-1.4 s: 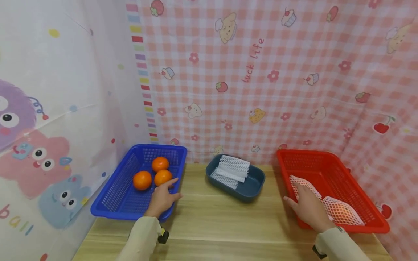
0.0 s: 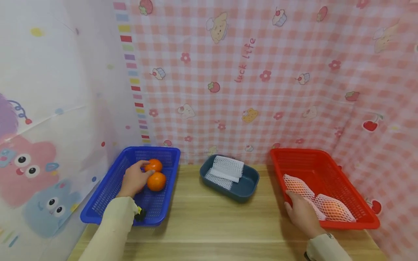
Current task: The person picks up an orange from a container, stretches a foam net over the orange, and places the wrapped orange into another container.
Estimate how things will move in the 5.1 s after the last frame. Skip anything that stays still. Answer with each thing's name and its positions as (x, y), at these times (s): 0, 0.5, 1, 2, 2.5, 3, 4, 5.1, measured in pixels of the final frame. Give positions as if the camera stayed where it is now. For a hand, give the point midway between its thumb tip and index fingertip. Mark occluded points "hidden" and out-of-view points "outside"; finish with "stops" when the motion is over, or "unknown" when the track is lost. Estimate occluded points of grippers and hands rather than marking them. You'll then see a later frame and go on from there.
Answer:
orange: (136, 184) (137, 183) (137, 187) (146, 172) (175, 172) (197, 185) (208, 199) (205, 201)
left hand: (154, 166) (144, 172) (144, 179) (153, 167) (180, 165) (199, 177) (207, 191) (202, 189)

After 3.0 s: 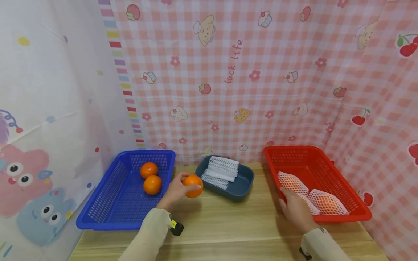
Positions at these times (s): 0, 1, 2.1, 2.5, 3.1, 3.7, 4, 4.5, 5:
orange: (192, 186) (203, 199) (201, 201) stops
left hand: (194, 178) (203, 192) (198, 190) (185, 177) (169, 186) stops

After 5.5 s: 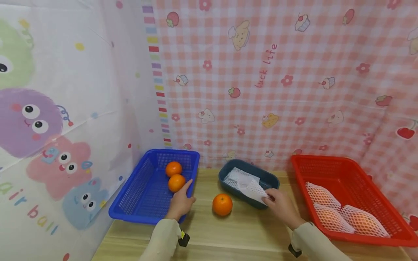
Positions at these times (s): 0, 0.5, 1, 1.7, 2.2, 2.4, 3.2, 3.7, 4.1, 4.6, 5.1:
orange: (222, 204) (222, 204) (222, 204) (222, 204) (222, 204) (222, 204) (223, 204) (223, 204) (223, 203) (227, 191) (241, 204)
white foam net: (253, 190) (248, 201) (241, 204) (240, 211) (239, 210) (240, 208) (241, 212) (244, 214) (246, 214) (244, 213) (243, 220)
left hand: (192, 186) (207, 180) (236, 194) (235, 202) (235, 203) (233, 203) (232, 197) (222, 194) (224, 197) (226, 187) (240, 198)
right hand: (258, 194) (255, 207) (248, 208) (233, 195) (241, 200) (240, 200) (238, 204) (242, 207) (243, 207) (241, 206) (241, 201)

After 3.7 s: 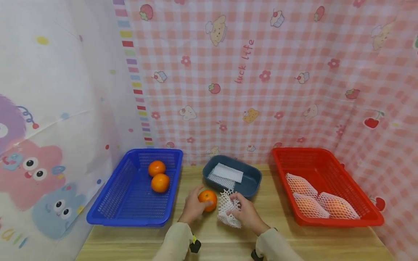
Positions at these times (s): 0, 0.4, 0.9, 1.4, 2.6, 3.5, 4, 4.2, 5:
orange: (208, 201) (207, 199) (210, 188) (225, 199) (215, 198) (216, 199) (214, 197) (214, 196) (218, 214)
white foam net: (229, 209) (230, 209) (229, 207) (227, 214) (222, 198) (217, 194) (215, 195) (215, 195) (218, 215)
left hand: (207, 190) (208, 194) (210, 184) (224, 194) (217, 192) (211, 191) (209, 189) (210, 190) (216, 201)
right hand: (226, 202) (228, 202) (225, 201) (225, 197) (224, 195) (224, 197) (218, 205) (217, 207) (214, 211)

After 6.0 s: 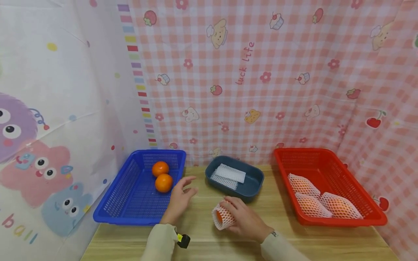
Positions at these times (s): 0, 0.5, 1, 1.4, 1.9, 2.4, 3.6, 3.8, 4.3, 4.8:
orange: (225, 216) (226, 216) (229, 215) (244, 201) (277, 176) (308, 165) (317, 179) (319, 181) (320, 178) (327, 182)
white foam net: (225, 217) (227, 217) (231, 216) (246, 201) (279, 177) (310, 166) (317, 178) (318, 181) (318, 177) (328, 182)
left hand: (196, 180) (184, 183) (180, 186) stops
right hand: (221, 211) (223, 212) (227, 211) (240, 198) (273, 176) (300, 164) unknown

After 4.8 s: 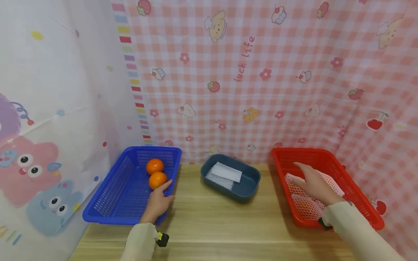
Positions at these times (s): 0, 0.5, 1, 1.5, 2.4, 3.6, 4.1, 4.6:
orange: (157, 181) (157, 181) (157, 181) (157, 181) (160, 180) (159, 187) (168, 166) (197, 179)
left hand: (174, 185) (173, 185) (174, 185) (170, 177) (165, 177) (162, 181) (172, 162) (199, 177)
right hand: (286, 170) (280, 189) (281, 192) stops

